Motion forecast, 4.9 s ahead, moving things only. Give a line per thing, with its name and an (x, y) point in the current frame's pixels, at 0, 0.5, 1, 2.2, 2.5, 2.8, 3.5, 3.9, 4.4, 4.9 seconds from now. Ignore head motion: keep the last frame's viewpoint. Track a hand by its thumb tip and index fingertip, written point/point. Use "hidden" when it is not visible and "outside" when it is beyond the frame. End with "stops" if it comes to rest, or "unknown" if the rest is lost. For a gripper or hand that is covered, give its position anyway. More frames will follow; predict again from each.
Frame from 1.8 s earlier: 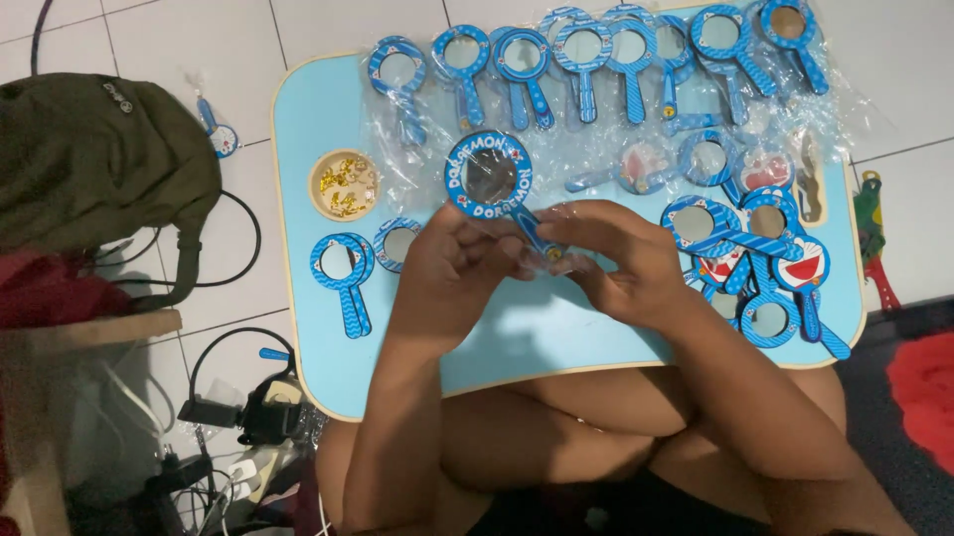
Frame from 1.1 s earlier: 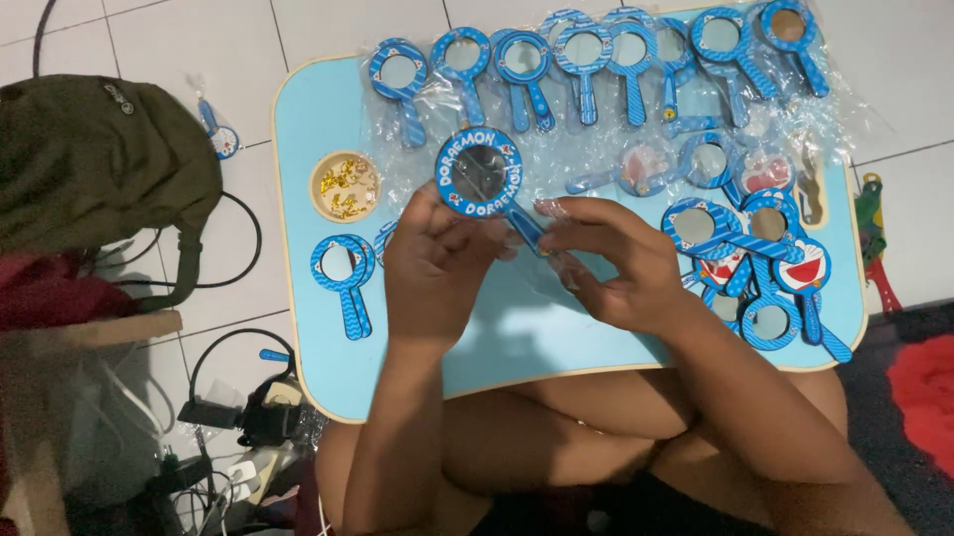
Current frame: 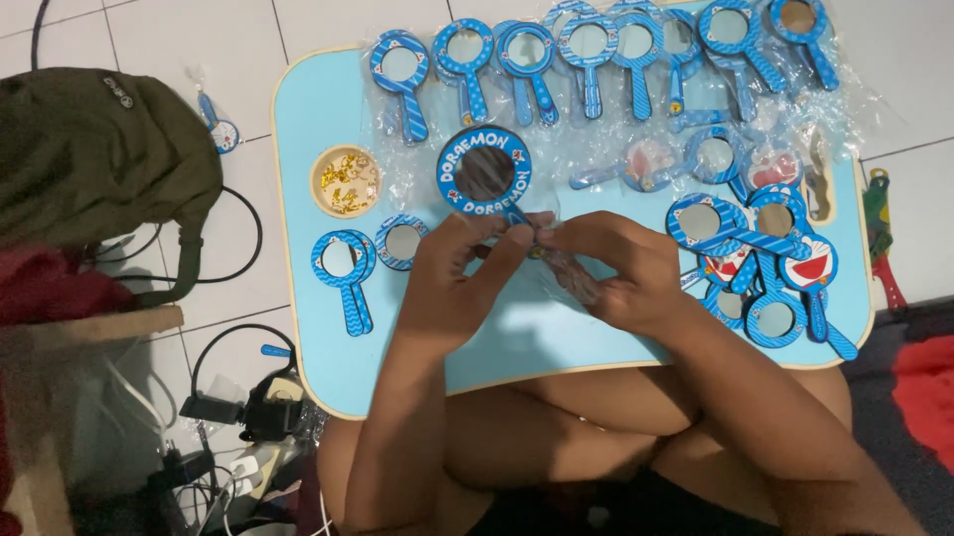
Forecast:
blue Doraemon-lettered hand mirror in clear sleeve: (496, 189) (375, 167) (493, 185) (501, 202) (484, 196) (512, 204) (594, 130) (486, 172) (422, 143) (558, 162)
left hand: (524, 229)/(536, 238) (421, 184)/(453, 217) (525, 236)/(518, 229) (500, 209)/(506, 228) (484, 204)/(494, 220) (508, 218)/(513, 221) (505, 258)/(529, 220) (504, 212)/(502, 220) (444, 183)/(455, 187) (551, 236)/(535, 205)
right hand: (567, 266)/(547, 236) (562, 225)/(553, 206) (555, 252)/(547, 246) (554, 246)/(537, 227) (559, 225)/(541, 224) (542, 262)/(535, 259) (586, 197)/(580, 198) (550, 245)/(539, 225) (559, 227)/(545, 222) (571, 212)/(572, 205)

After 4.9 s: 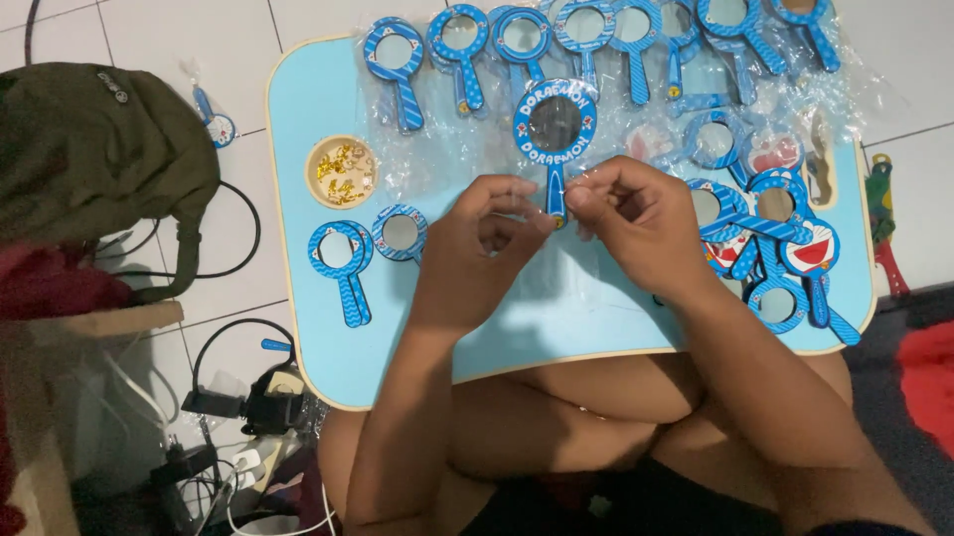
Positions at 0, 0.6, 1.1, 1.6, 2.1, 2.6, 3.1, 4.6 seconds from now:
blue Doraemon-lettered hand mirror in clear sleeve: (555, 146) (468, 30) (466, 43) stops
blue striped hand mirror: (344, 268) (344, 268) (344, 268) (355, 252) (483, 181) (505, 147) (516, 146) (618, 117)
left hand: (549, 221)/(533, 191) (456, 82)/(417, 20) (349, 246)/(304, 196) (380, 249)/(296, 203) (236, 234)/(183, 217) (201, 410)/(188, 415) (315, 492)/(298, 481) (422, 257)/(384, 218)
right hand: (570, 198)/(571, 192) (582, 179)/(572, 158) (566, 188)/(562, 169) (544, 198)/(532, 193) (532, 239)/(515, 235) (540, 213)/(523, 212) (553, 207)/(534, 217) (642, 178)/(626, 194)

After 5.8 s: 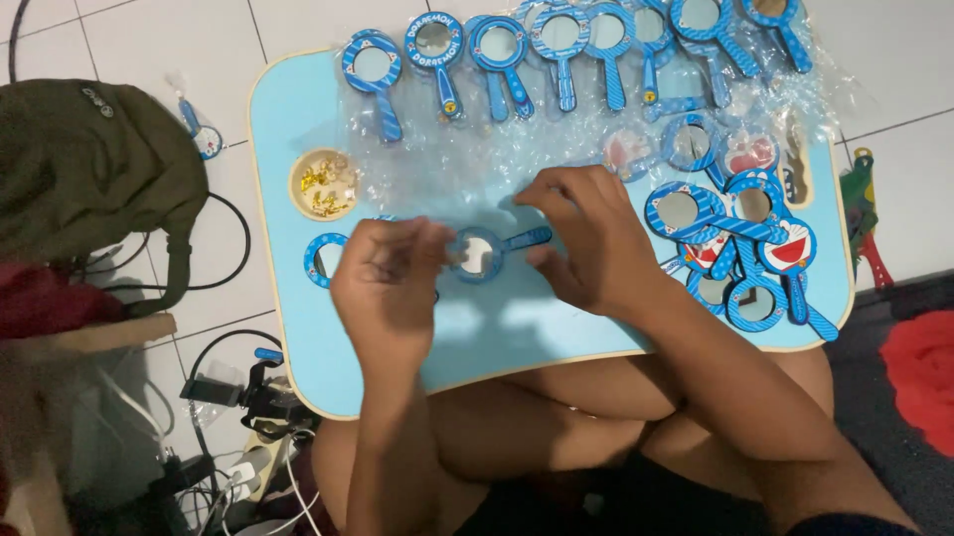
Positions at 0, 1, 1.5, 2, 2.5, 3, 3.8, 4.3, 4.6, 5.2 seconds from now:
clear plastic sleeve: (440, 231) (521, 264) (518, 262) (529, 265) (520, 262) (524, 260) (523, 261) (516, 258) (517, 259) (358, 196)
left hand: (441, 223)/(429, 229) (503, 247)/(491, 198) (477, 233)/(482, 220) (497, 254)/(502, 201) (500, 248)/(496, 198) (493, 251)/(488, 187) (495, 263)/(491, 186) (485, 245)/(487, 196) (489, 247)/(493, 198) (409, 232)/(326, 179)
right hand: (514, 254)/(512, 192) (547, 225)/(535, 210) (543, 228)/(536, 212) (544, 227)/(541, 202) (539, 239)/(535, 207) (553, 218)/(555, 196) (551, 223)/(540, 204) (548, 229)/(544, 197) (548, 220)/(538, 197) (506, 248)/(507, 245)

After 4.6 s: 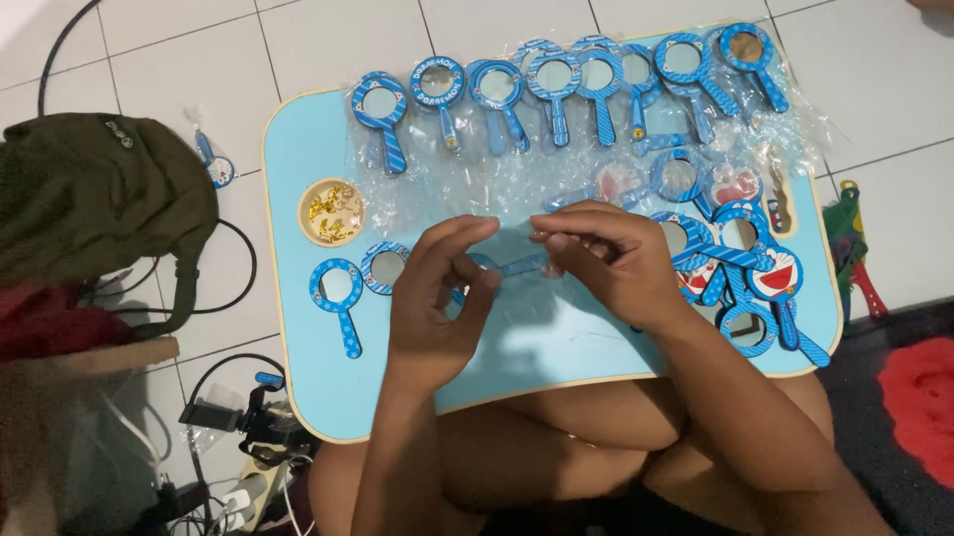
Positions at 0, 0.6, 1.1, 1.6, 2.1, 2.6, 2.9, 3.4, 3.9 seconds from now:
blue striped hand mirror: (499, 272) (499, 272) (480, 278) (493, 302) (494, 309) (503, 262) (499, 263) (472, 245) (457, 247)
clear plastic sleeve: (517, 280) (369, 220) (362, 211) (340, 217) (346, 219) (344, 218) (371, 208) (380, 218) (402, 227)
left hand: (490, 268)/(494, 223) (416, 254)/(340, 204) (406, 237)/(340, 194) (387, 233)/(311, 197) (379, 233)/(316, 198) (400, 238)/(327, 201) (437, 247)/(364, 192) (436, 259)/(291, 229) (445, 246)/(280, 230)
right hand: (546, 244)/(536, 222) (506, 270)/(508, 267) (505, 261)/(506, 256) (506, 308)/(519, 276) (523, 303)/(523, 298) (533, 285)/(526, 279) (531, 284)/(523, 277) (532, 279)/(535, 249) (532, 283)/(546, 242)

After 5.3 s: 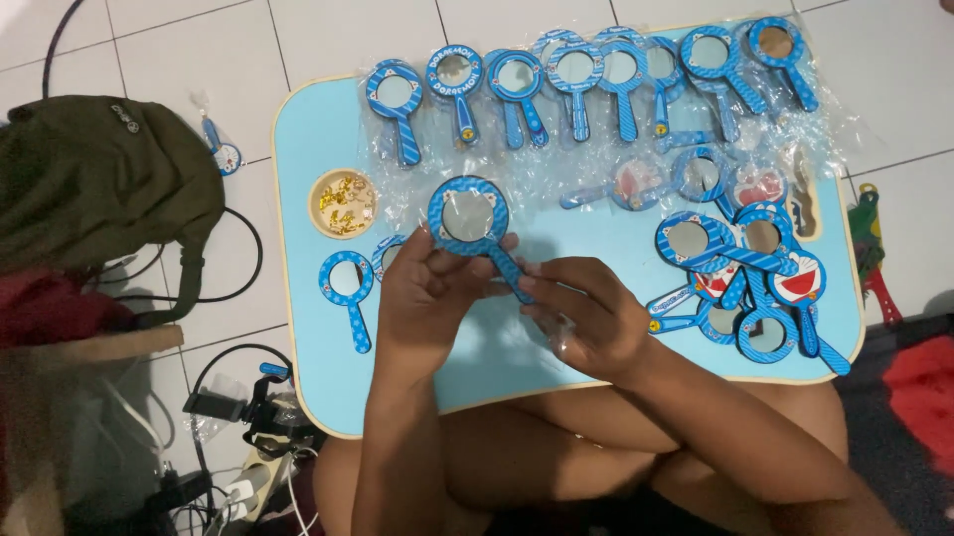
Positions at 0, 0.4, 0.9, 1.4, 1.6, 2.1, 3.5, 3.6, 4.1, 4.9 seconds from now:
blue striped hand mirror: (480, 234) (473, 228) (439, 220) (487, 226) (447, 218) (495, 237) (487, 215) (470, 211) (469, 199) (532, 289)
clear plastic sleeve: (483, 238) (479, 234) (445, 226) (491, 234) (454, 225) (501, 249) (491, 226) (476, 220) (475, 214) (532, 284)
left hand: (482, 265)/(464, 214) (489, 254)/(482, 223) (458, 235)/(447, 214) (497, 245)/(488, 221) (454, 231)/(453, 224) (493, 254)/(493, 234) (487, 249)/(493, 250) (469, 242)/(480, 246) (473, 245)/(467, 236) (521, 271)/(518, 253)
right hand: (527, 299)/(524, 281) (526, 286)/(514, 275) (573, 243)/(545, 233) (522, 280)/(523, 278) (520, 279)/(515, 274) (542, 256)/(531, 259) (538, 253)/(535, 289) (545, 248)/(532, 278) (550, 247)/(530, 270) (536, 268)/(533, 266)

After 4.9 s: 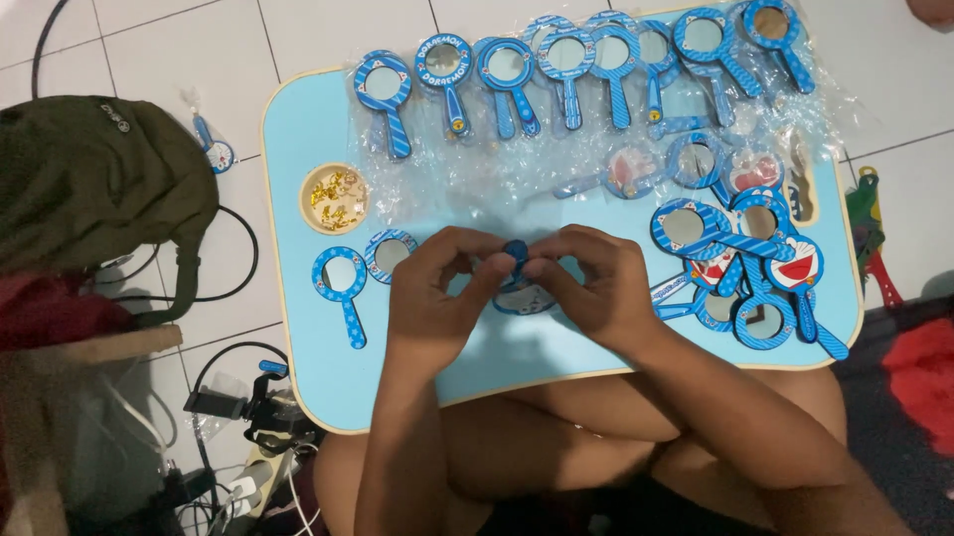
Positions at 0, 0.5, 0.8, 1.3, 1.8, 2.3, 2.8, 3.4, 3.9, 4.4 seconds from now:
blue striped hand mirror: (522, 283) (525, 301) (529, 303) (527, 240) (528, 192) (469, 220) (435, 229) (550, 154) (507, 86) (509, 98)
clear plastic sleeve: (522, 277) (525, 294) (529, 296) (538, 252) (532, 204) (473, 226) (439, 235) (551, 164) (509, 101) (513, 117)
blue polka-dot hand mirror: (343, 290) (343, 290) (343, 290) (343, 290) (343, 290) (343, 290) (343, 290) (343, 290) (343, 290) (345, 310)
left hand: (510, 264)/(507, 247) (508, 260)/(510, 256) (496, 247)/(510, 249) (501, 263)/(509, 250) (495, 328)/(527, 338) (483, 247)/(485, 254) (450, 267)/(450, 267) (418, 268)/(406, 215) (344, 310)/(305, 240) (349, 305)/(317, 248)
right hand: (526, 261)/(523, 259) (542, 247)/(527, 242) (550, 239)/(534, 242) (573, 250)/(559, 255) (556, 275)/(559, 260) (522, 272)/(522, 243) (532, 265)/(515, 256) (566, 226)/(567, 209) (532, 125)/(541, 85) (534, 281)/(535, 254)

